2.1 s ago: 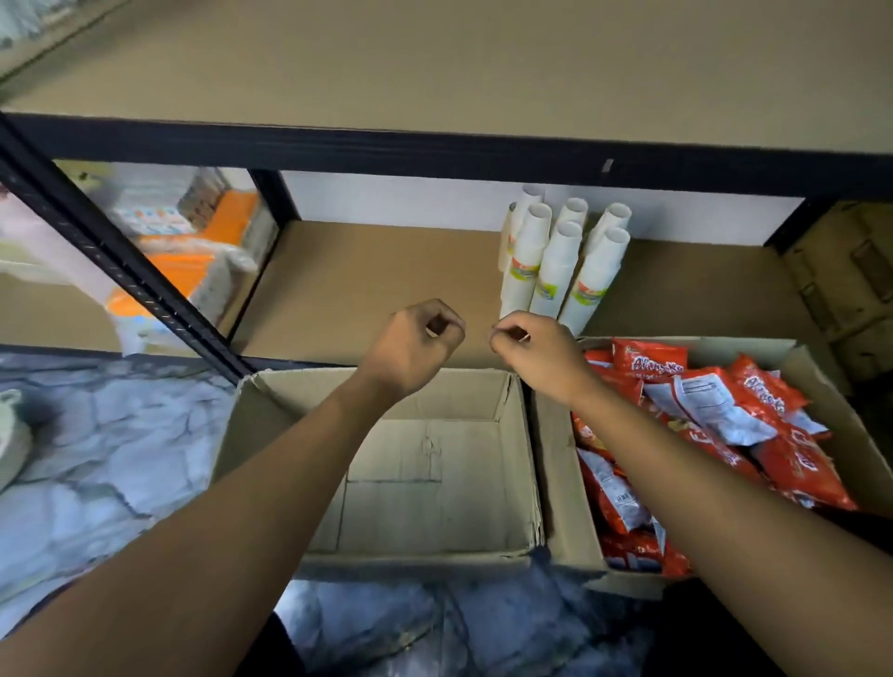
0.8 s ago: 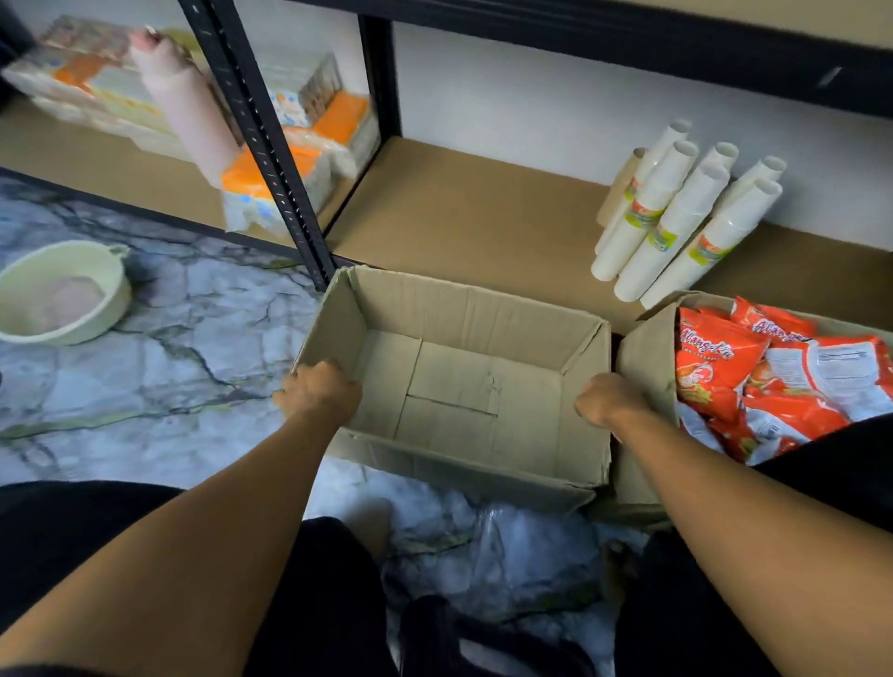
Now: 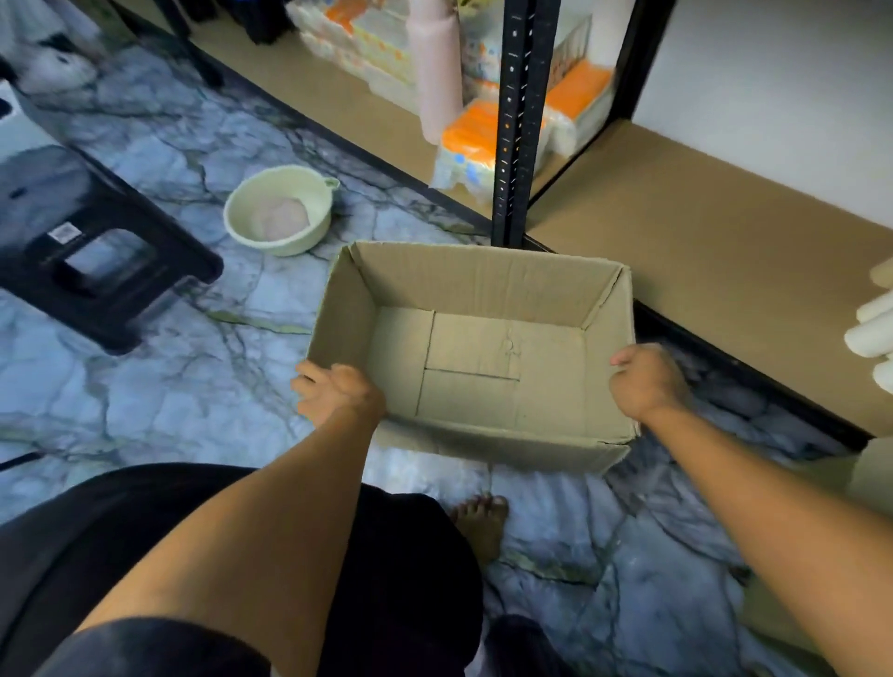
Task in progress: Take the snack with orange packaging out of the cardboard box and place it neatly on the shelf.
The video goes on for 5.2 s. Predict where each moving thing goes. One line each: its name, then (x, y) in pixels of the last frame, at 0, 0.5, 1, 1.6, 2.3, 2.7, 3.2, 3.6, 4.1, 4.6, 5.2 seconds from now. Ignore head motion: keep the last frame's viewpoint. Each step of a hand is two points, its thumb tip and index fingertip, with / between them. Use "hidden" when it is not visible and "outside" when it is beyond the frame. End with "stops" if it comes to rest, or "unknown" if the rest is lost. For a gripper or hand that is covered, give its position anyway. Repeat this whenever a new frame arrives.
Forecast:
empty cardboard box: (472, 356) (373, 364) (506, 326) stops
cardboard box of orange snack bags: (844, 516) (844, 516) (844, 516) outside outside outside outside outside outside outside outside
left hand: (354, 393)/(333, 379) (321, 408)/(293, 396) (626, 338)/(611, 335) outside outside (860, 464)/(850, 447) (729, 401)/(714, 380) (725, 352)/(717, 351) (738, 354)/(724, 341) (841, 321)/(820, 301) (753, 349)/(761, 351)
right hand: (631, 376)/(614, 364) (553, 345)/(535, 332) (853, 390)/(831, 374) outside outside outside outside outside outside outside outside

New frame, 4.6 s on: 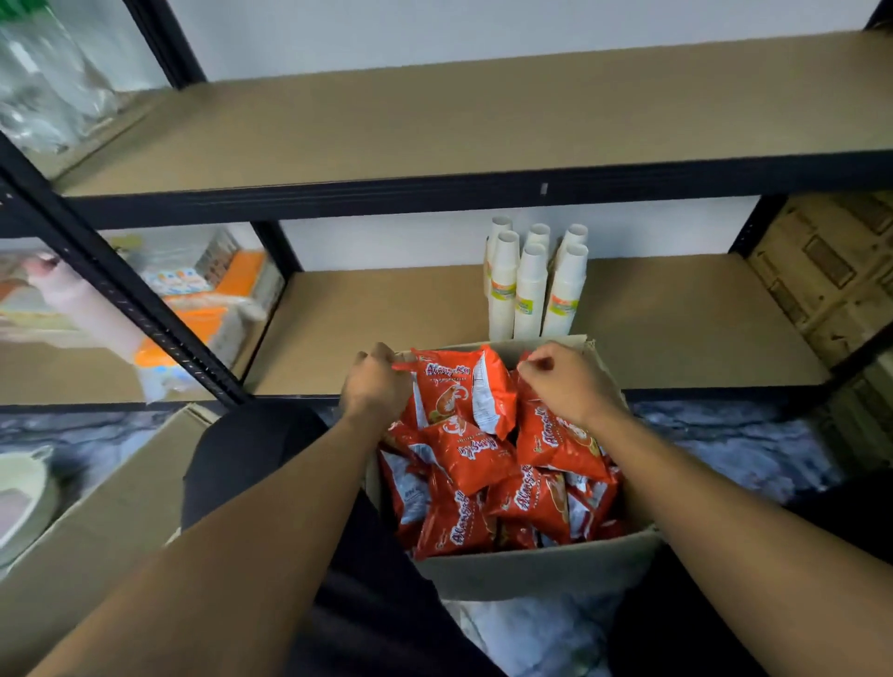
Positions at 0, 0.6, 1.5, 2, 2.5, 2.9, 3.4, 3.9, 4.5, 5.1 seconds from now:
orange snack bag: (406, 398) (406, 398) (422, 392) (386, 320) (341, 166) (261, 96) (218, 69) (233, 48) (235, 44) (228, 41)
orange snack bag: (442, 387) (442, 387) (468, 367) (486, 303) (474, 149) (394, 78) (314, 47) (293, 37) (293, 34) (287, 32)
left hand: (400, 369)/(393, 360) (374, 410)/(380, 409) (410, 404)/(409, 393) (394, 343)/(380, 314) (348, 174)/(333, 135) (265, 118)/(245, 66) (222, 82)/(201, 43) (228, 68)/(228, 52) (229, 56)/(216, 33) (222, 49)/(203, 38)
right hand: (522, 364)/(523, 368) (438, 375)/(436, 389) (463, 392)/(453, 380) (490, 315)/(472, 302) (483, 139)/(460, 94) (388, 82)/(366, 26) (319, 60)/(288, 16) (294, 51)/(274, 15) (294, 64)/(283, 27) (280, 36)/(290, 4)

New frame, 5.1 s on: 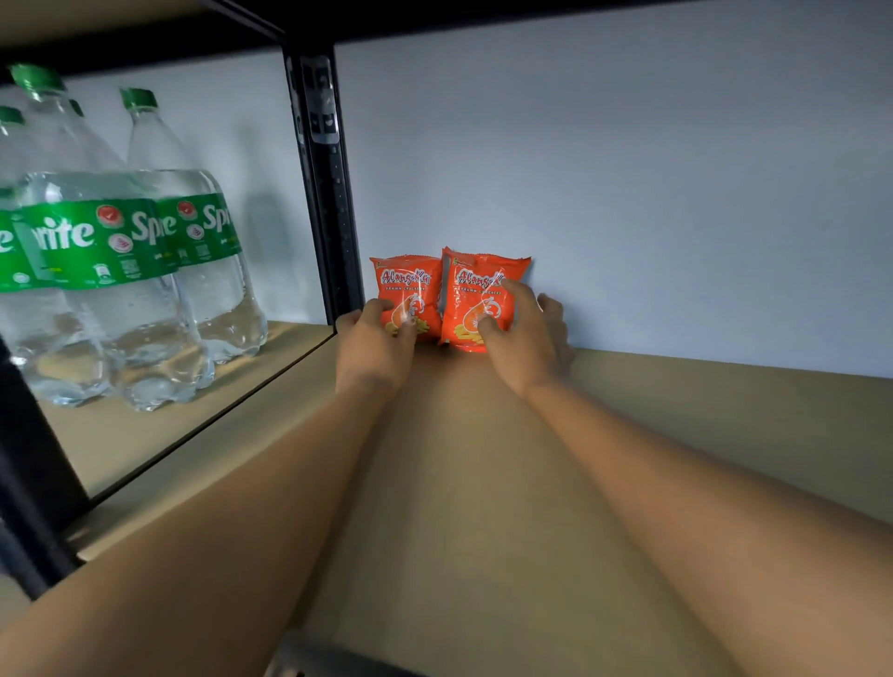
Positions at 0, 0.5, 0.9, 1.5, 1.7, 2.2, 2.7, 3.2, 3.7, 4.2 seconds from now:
left hand: (407, 316)/(388, 299) (529, 426)/(511, 385) outside outside outside outside outside outside outside outside
right hand: (484, 312)/(504, 278) (650, 423)/(650, 374) unknown

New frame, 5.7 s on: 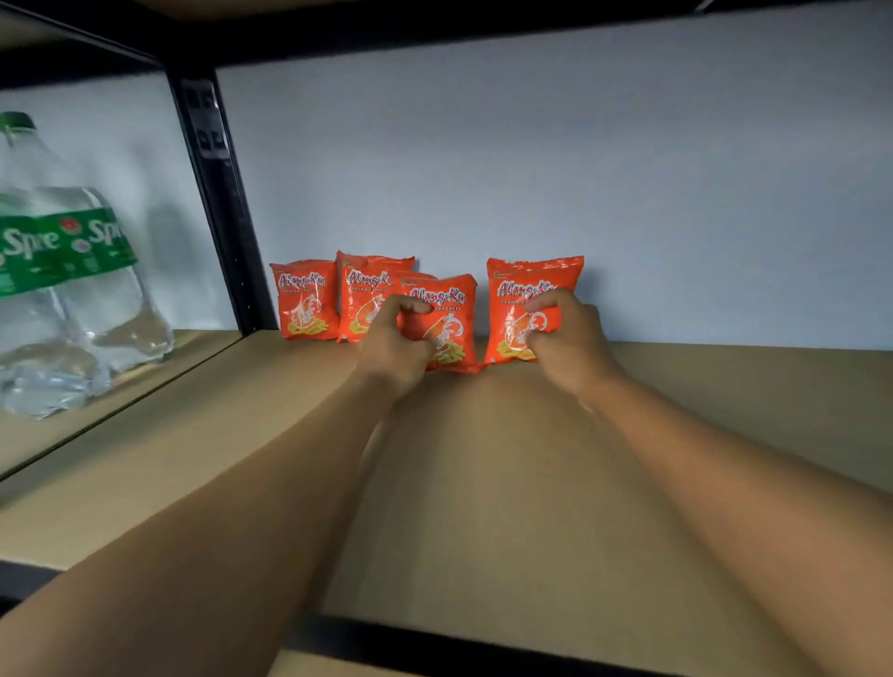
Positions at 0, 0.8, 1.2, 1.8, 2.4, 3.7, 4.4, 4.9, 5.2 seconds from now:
orange snack bag: (440, 322) (442, 304) (444, 303) (442, 302) stops
left hand: (435, 340)/(429, 310) (428, 332)/(438, 304) (428, 332)/(441, 300) (436, 331)/(445, 302) (504, 386)/(491, 360) outside outside outside unknown
right hand: (526, 339)/(520, 313) (540, 334)/(517, 304) (542, 328)/(520, 289) (529, 313)/(514, 290) (582, 399)/(563, 385) outside outside outside unknown

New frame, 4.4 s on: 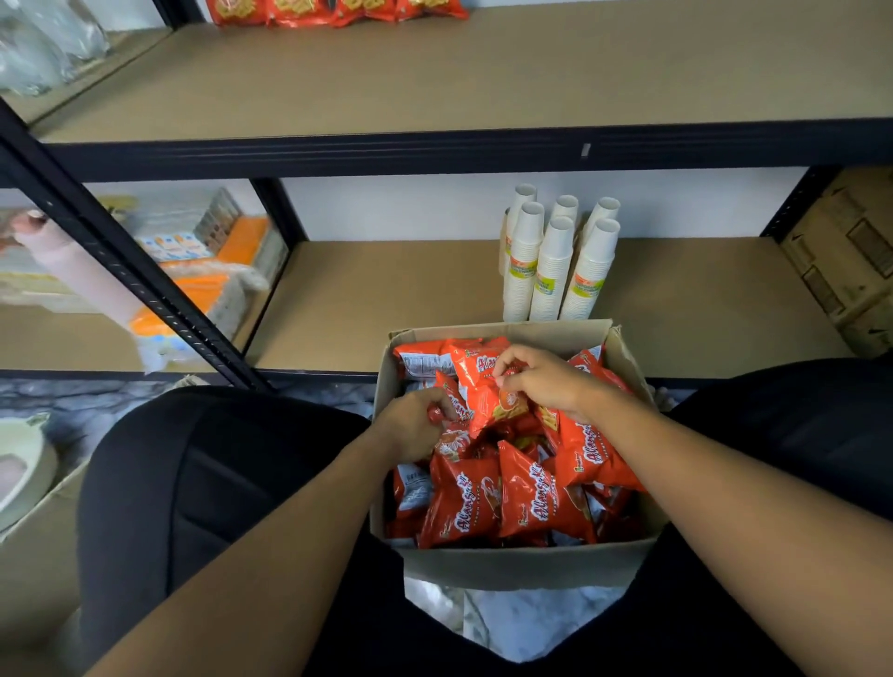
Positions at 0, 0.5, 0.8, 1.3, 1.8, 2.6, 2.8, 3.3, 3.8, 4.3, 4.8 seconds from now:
orange snack bag: (449, 419) (428, 329) (401, 187) outside outside outside stops
orange snack bag: (488, 384) (517, 281) (565, 127) outside outside outside stops
orange snack bag: hidden (578, 389) (578, 389) (578, 389) (578, 389) (578, 389) (578, 389) (578, 389) (578, 389) (578, 389) (558, 403)
left hand: (441, 421)/(451, 421) (428, 350)/(423, 329) (403, 207)/(383, 166) (473, 0)/outside outside outside outside outside (551, 104)/(551, 81) (499, 364)/(497, 355) (499, 409)/(491, 387)
right hand: (499, 382)/(494, 379) (522, 287)/(512, 273) (561, 145)/(558, 100) outside outside outside outside outside (614, 96)/(596, 74) (572, 351)/(566, 342) (589, 392)/(558, 382)

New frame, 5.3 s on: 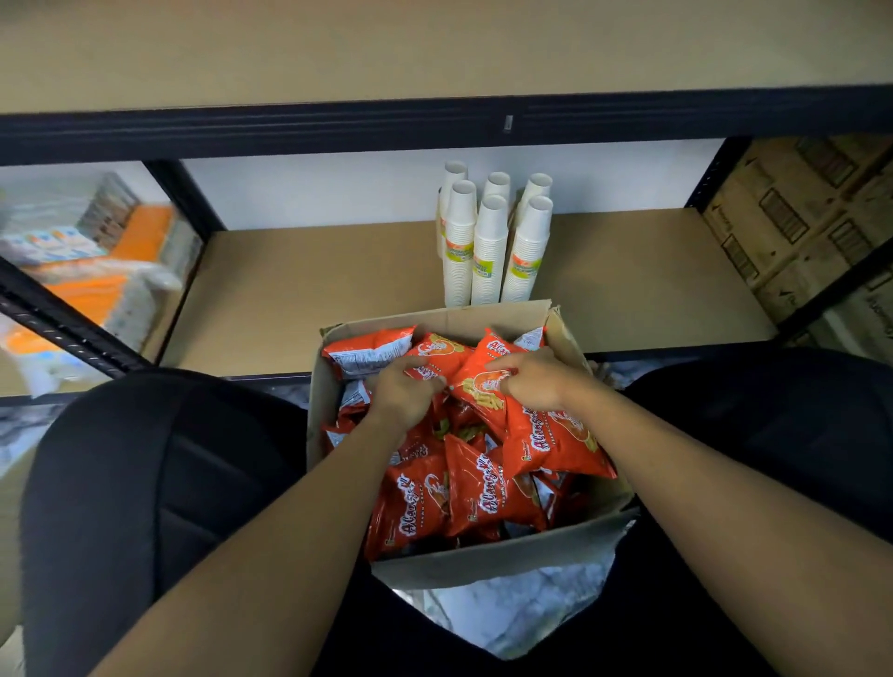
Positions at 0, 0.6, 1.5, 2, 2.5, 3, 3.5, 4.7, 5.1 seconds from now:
orange snack bag: (435, 363) (416, 365) (361, 279) (161, 49) outside outside outside outside outside
orange snack bag: (487, 377) (473, 391) (453, 275) (326, 46) outside outside outside outside outside
left hand: (455, 376)/(435, 361) (413, 389)/(418, 362) (356, 304)/(361, 269) outside outside outside outside outside (215, 46)/(196, 6)
right hand: (501, 380)/(479, 365) (493, 372)/(504, 367) (462, 274)/(436, 265) outside outside outside outside outside (333, 55)/(310, 29)

